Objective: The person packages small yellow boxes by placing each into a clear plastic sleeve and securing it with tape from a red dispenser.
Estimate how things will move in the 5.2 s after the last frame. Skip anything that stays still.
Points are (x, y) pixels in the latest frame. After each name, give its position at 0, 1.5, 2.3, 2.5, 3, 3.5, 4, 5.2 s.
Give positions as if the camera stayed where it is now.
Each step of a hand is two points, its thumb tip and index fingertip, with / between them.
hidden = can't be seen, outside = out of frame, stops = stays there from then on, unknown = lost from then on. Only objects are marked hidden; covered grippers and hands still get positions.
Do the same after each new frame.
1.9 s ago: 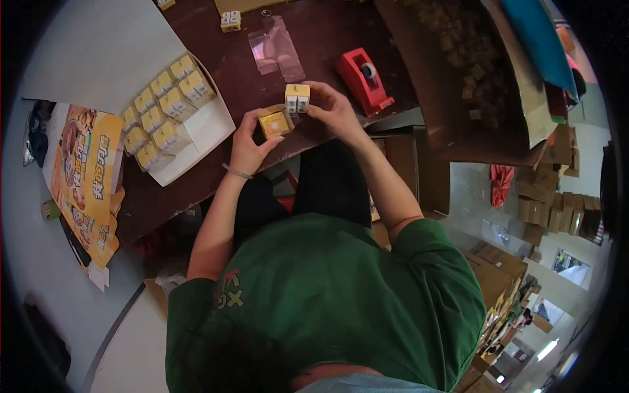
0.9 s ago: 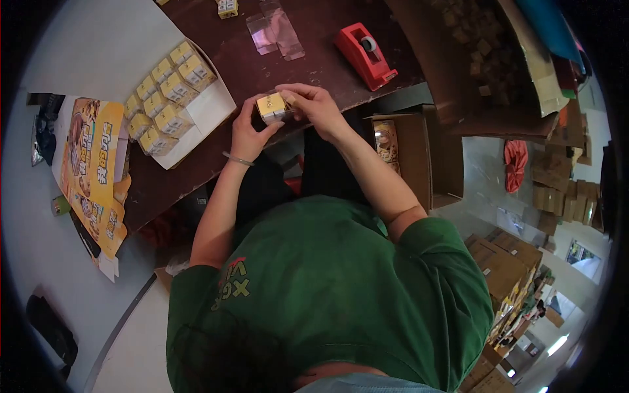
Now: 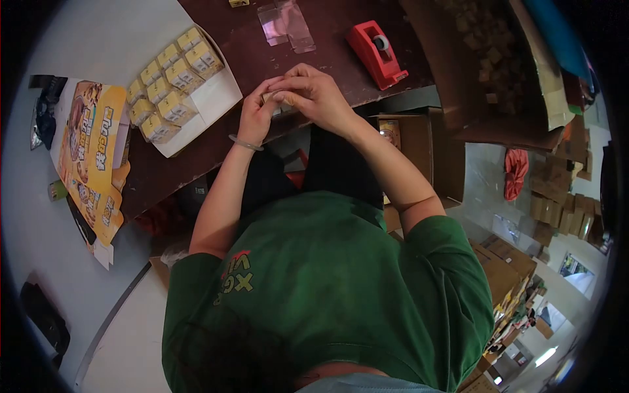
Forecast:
clear plastic sleeve box: (279, 101) (368, 87) (350, 83) (351, 82) (362, 78) (368, 82) (365, 80) (197, 88)
yellow and white keychain cube: (274, 99) (369, 84) (353, 81) (354, 80) (354, 79) hidden hidden (196, 86)
small yellow box: hidden (377, 92) (375, 84) (374, 82) (372, 76) (372, 81) (368, 78) hidden
left hand: (281, 96)/(285, 79) (383, 87)/(387, 77) (358, 72)/(363, 63) (355, 68)/(361, 62) (327, 59)/(333, 51) (382, 81)/(387, 70) (378, 76)/(383, 66) (247, 132)/(269, 128)
right hand: (281, 98)/(273, 88) (401, 68)/(396, 71) (393, 94)/(388, 95) (366, 92)/(361, 94) (364, 93)/(385, 62) (401, 66)/(399, 66) (402, 96)/(397, 94) (201, 100)/(192, 69)

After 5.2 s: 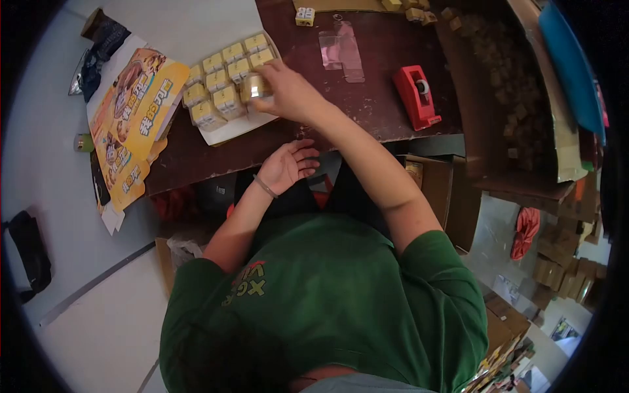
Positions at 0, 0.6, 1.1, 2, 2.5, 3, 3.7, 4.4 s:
clear plastic sleeve box: (341, 49) (327, 47) (323, 51) (336, 181) (333, 186) (320, 200) (339, 153) (333, 131)
left hand: (291, 142)/(311, 143) (320, 137)/(336, 139) (328, 144)/(343, 146) (330, 164)/(358, 146) (328, 159)/(348, 162) (312, 174)/(330, 176) (334, 151)/(338, 123) (317, 107)/(332, 110)
right hand: (259, 100)/(257, 71) (327, 52)/(351, 43) (340, 57)/(351, 50) (347, 144)/(345, 144) (344, 182)/(339, 178) (324, 184)/(321, 174) (342, 160)/(355, 127) (456, 45)/(462, 42)

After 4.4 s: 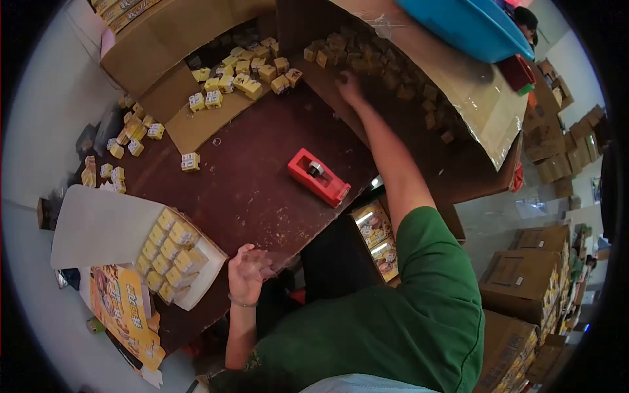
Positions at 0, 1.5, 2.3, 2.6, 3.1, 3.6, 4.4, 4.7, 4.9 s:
clear plastic sleeve box: (261, 264) (302, 295) (260, 277) (262, 272) (276, 297) (262, 239) (256, 263) stops
small yellow box: hidden (279, 264) (265, 274) (264, 271) (276, 314) (260, 240) (256, 265) stops
yellow and white keychain cube: hidden hidden hidden hidden hidden (249, 89) (275, 226) (277, 227) (275, 219)
left hand: (237, 256)/(251, 248) (259, 271)/(286, 258) (213, 283)/(221, 259) (222, 284)/(223, 262) (273, 313)/(275, 262) (268, 250)/(249, 232) (264, 273)/(247, 258) stops
right hand: (332, 81)/(337, 73) (287, 280)/(275, 243) (274, 293)/(274, 251) (284, 283)/(279, 264) (298, 301)/(277, 297) (243, 97)/(248, 82) (278, 232)/(278, 200) (283, 230)/(261, 222) (282, 223)/(262, 214)

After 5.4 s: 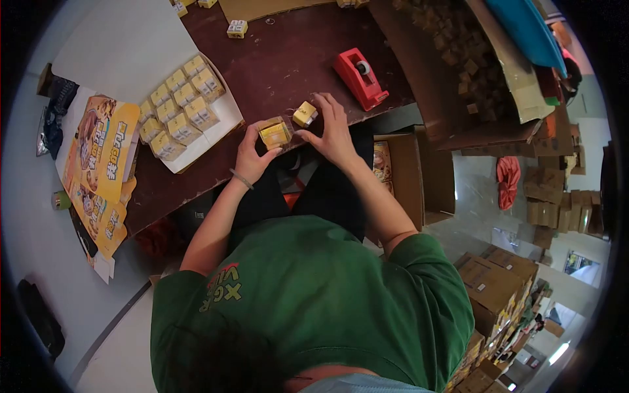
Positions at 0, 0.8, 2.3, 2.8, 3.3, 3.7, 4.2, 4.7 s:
clear plastic sleeve box: (274, 133) (284, 128) (279, 135) (301, 126) (336, 100) (359, 102) stops
small yellow box: (274, 135) hidden hidden hidden hidden (362, 107) stops
yellow and white keychain cube: (305, 114) (282, 125) (277, 134) (300, 124) (334, 98) (358, 100) stops
left hand: (278, 149)/(268, 124) (284, 145)/(273, 119) (267, 135)/(277, 113) (298, 143)/(288, 113) (339, 104)/(337, 92) (362, 101)/(367, 94) (363, 102)/(367, 95) (360, 97)/(366, 89)
right hand: (303, 131)/(319, 97) (291, 115)/(288, 94) (276, 127)/(273, 119) (295, 136)/(297, 99) (346, 110)/(350, 80) (383, 87)/(384, 89) (381, 89)/(383, 90) (385, 117)/(381, 117)

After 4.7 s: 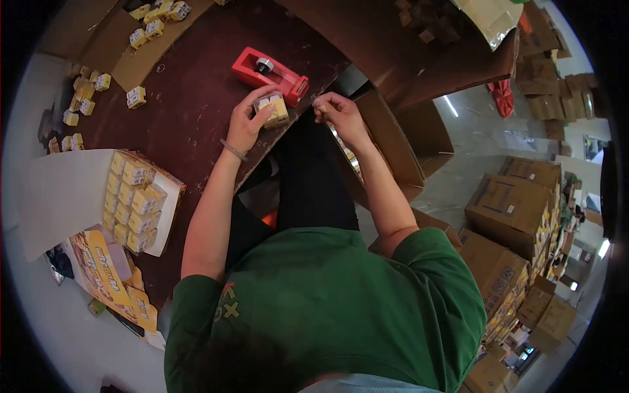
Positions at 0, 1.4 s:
right hand: (316, 105)/(312, 108) (295, 78)/(298, 75)

